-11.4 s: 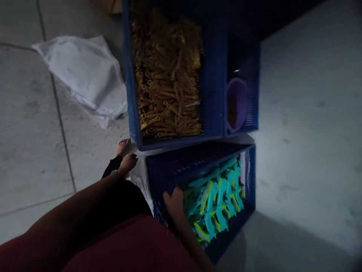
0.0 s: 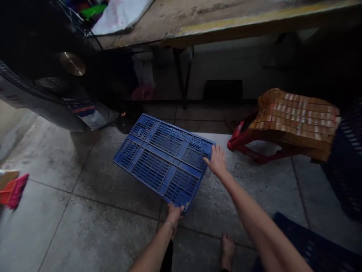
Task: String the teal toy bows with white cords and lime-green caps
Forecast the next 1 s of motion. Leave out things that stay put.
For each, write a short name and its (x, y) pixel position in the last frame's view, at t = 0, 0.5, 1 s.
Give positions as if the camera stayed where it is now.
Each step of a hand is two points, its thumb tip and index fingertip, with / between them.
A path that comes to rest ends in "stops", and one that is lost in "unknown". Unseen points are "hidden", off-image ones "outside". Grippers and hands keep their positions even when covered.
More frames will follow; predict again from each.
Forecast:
left hand: (184, 202)/(181, 199) (177, 207)/(175, 204) (156, 203)/(156, 201)
right hand: (206, 158)/(214, 147) (207, 160)/(220, 154) (198, 168)/(213, 167)

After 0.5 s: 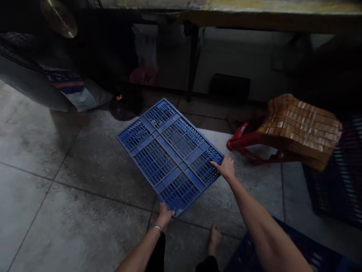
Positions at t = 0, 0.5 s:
empty blue slotted crate: (171, 155) (164, 150)
left hand: (175, 203)/(173, 200) (154, 198)/(153, 195)
right hand: (211, 159)/(224, 155) (201, 166)/(215, 166)

